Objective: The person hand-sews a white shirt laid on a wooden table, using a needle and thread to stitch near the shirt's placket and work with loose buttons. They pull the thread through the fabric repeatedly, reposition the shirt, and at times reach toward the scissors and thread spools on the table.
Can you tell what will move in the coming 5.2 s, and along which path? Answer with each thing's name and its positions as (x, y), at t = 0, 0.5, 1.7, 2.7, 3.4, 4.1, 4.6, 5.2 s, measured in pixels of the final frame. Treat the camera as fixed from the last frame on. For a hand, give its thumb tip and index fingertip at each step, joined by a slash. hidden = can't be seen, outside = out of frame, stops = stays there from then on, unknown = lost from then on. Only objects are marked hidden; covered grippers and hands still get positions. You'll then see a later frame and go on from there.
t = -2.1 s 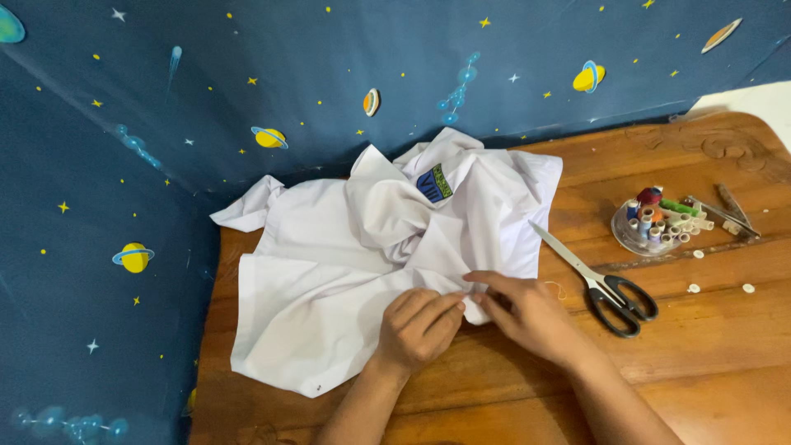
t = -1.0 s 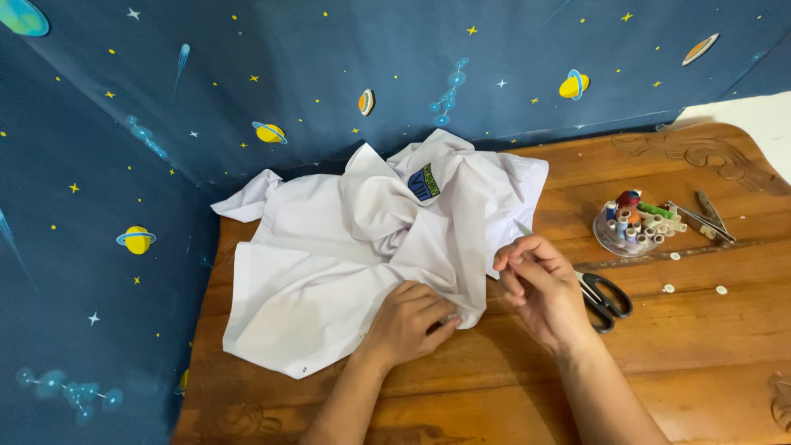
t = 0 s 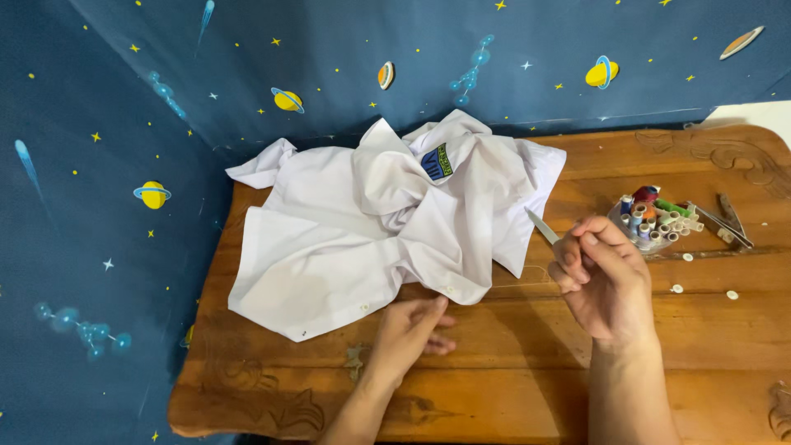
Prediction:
sewing needle with thread: (580, 235) (519, 263) (440, 277) (438, 273) (429, 273) hidden hidden hidden
left hand: (439, 301)/(446, 308) (425, 258)/(429, 257) (431, 274)/(427, 273) (425, 274)/(421, 271) (424, 274)/(420, 272) (422, 276)/(419, 271) (413, 272)/(419, 272) (442, 279)/(443, 271)
right hand: (589, 237)/(583, 236) (524, 268)/(516, 268) (451, 283)/(444, 271) (444, 275)/(446, 271) (437, 274)/(437, 268) (437, 274)/(427, 264) (438, 284)/(435, 271) (461, 273)/(459, 258)

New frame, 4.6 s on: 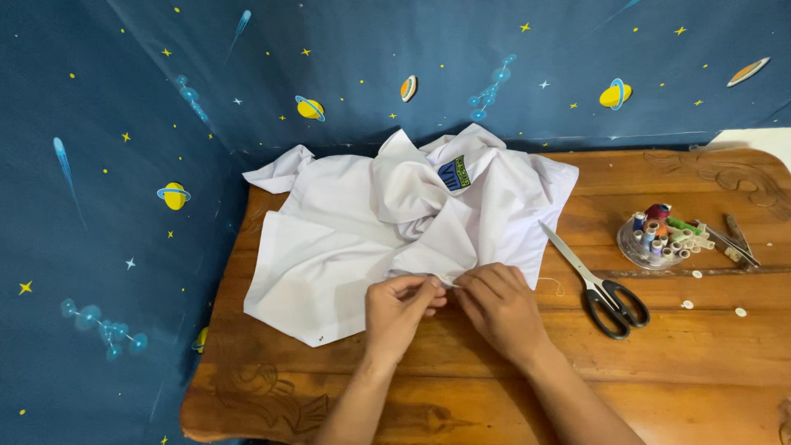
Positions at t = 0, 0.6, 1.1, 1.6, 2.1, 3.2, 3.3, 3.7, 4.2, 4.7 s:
sewing needle with thread: hidden hidden hidden hidden hidden (495, 286) (480, 286) (462, 289) (463, 285) (462, 280)
left hand: (435, 280)/(440, 280) (465, 288)/(467, 279) (452, 271)/(450, 268) (454, 274)/(458, 270) (452, 275)/(453, 274) (440, 257)/(438, 257) (437, 262)/(437, 264) (451, 275)/(450, 271) stops
right hand: (461, 293)/(459, 280) (485, 282)/(484, 268) (466, 279)/(465, 265) (471, 284)/(465, 268) (465, 280)/(463, 268) (497, 293)/(497, 296) (487, 298)/(485, 302) (468, 294)/(461, 294) (468, 289)/(462, 287) (467, 282)/(467, 280)

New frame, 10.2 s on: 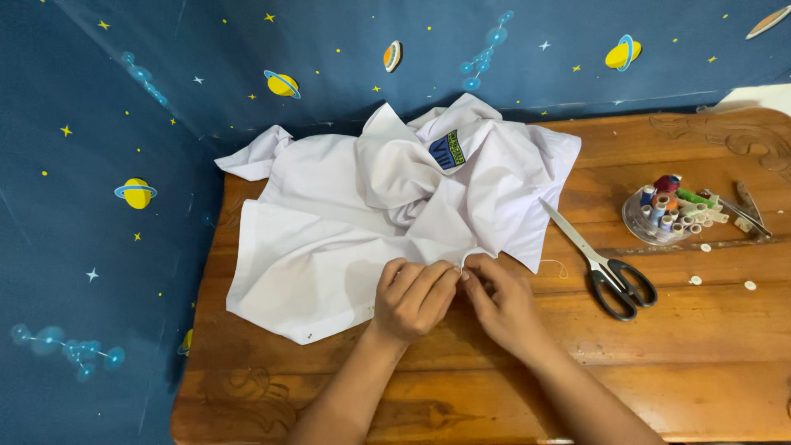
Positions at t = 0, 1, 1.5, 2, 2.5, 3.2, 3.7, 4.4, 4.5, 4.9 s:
sewing needle with thread: (462, 271) (474, 277) (476, 282) (478, 282) (477, 280) (480, 281) (482, 281) (478, 262) stops
left hand: (447, 271)/(449, 268) (465, 289)/(468, 283) (469, 290)/(469, 287) (467, 291)/(467, 288) (467, 287)/(469, 284) (468, 290)/(472, 287) (468, 295)/(472, 292) (465, 278)/(469, 275) (467, 280)/(472, 277) (470, 280)/(475, 275)
right hand: (466, 274)/(464, 268) (481, 277)/(479, 282) (483, 285)/(480, 283) (483, 282)/(483, 284) (481, 281)/(487, 279) (486, 279)/(491, 273) (486, 280)/(494, 275) (492, 271)/(491, 260) (488, 271)/(487, 261) (483, 272)/(481, 270)

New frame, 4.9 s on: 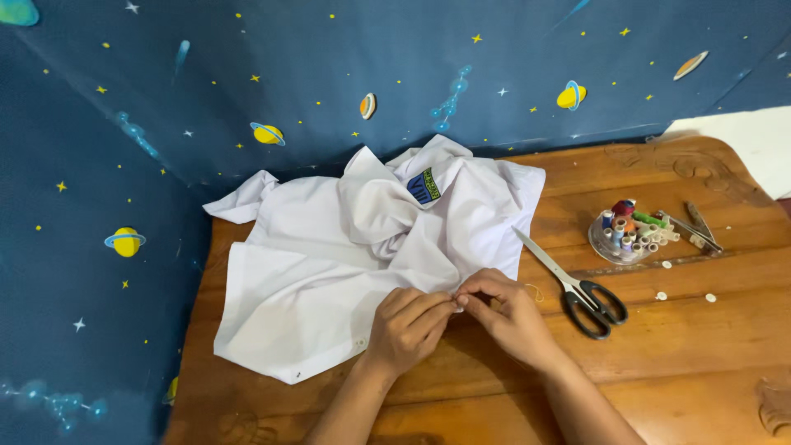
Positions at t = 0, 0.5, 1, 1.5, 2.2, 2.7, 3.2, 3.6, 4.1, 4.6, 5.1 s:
white shirt with blue-green badge: (374, 253) (372, 256) (373, 254) (379, 250) (386, 226) (393, 215) (393, 213) (396, 213) (402, 213) stops
sewing needle with thread: (456, 297) (463, 291) (503, 255) (506, 220) (528, 182) (495, 209) (483, 205) (486, 201) (491, 197) (494, 192) (487, 199)
left hand: (448, 308)/(452, 303) (443, 313)/(449, 313) (435, 314)/(443, 311) (416, 283)/(419, 272) (438, 198)/(425, 182) (461, 202)/(434, 182) (468, 201)/(439, 182) (471, 199)/(442, 181) (480, 205)/(464, 195) (472, 204)/(473, 191) (487, 219)/(491, 213)
right hand: (460, 300)/(458, 298) (467, 292)/(467, 292) (508, 249)/(502, 252) (512, 217)/(506, 221) (533, 177)/(527, 184) (504, 209)/(495, 211) (497, 209)/(490, 208) (498, 205)/(491, 203) (499, 201)/(497, 193) (506, 198)/(502, 188) (506, 221)/(494, 214)

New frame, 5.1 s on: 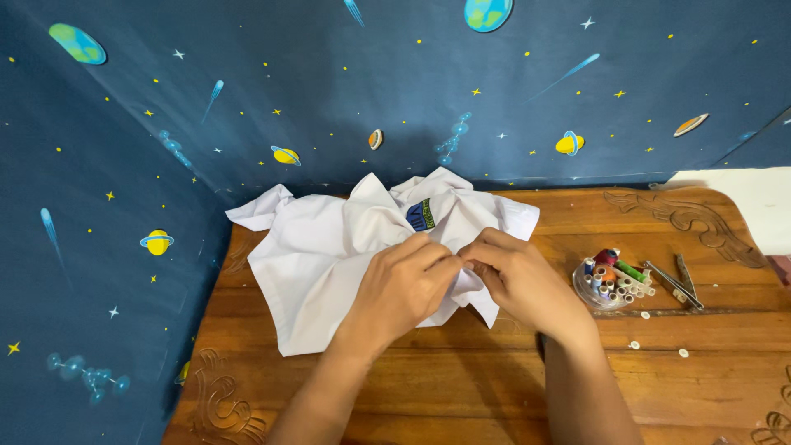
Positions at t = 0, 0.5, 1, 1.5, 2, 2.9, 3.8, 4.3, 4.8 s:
sewing needle with thread: (454, 250) (448, 256) (444, 254) (443, 255) (499, 240) (444, 260) (441, 254) (434, 252) (426, 252)
left hand: (450, 269)/(453, 265) (446, 259)/(442, 254) (436, 254)/(437, 251) (441, 259)/(444, 249) (429, 251)/(430, 240) (429, 252)/(429, 239) (432, 255)/(429, 243) (421, 254)/(422, 245) (416, 252)/(412, 244)
right hand: (473, 268)/(463, 261) (456, 279)/(461, 246) (457, 264)/(449, 256) (450, 266)/(451, 263) (504, 241)/(501, 245) (452, 261)/(444, 259) (445, 258)/(442, 251) (437, 252)/(437, 245) (426, 254)/(426, 249)

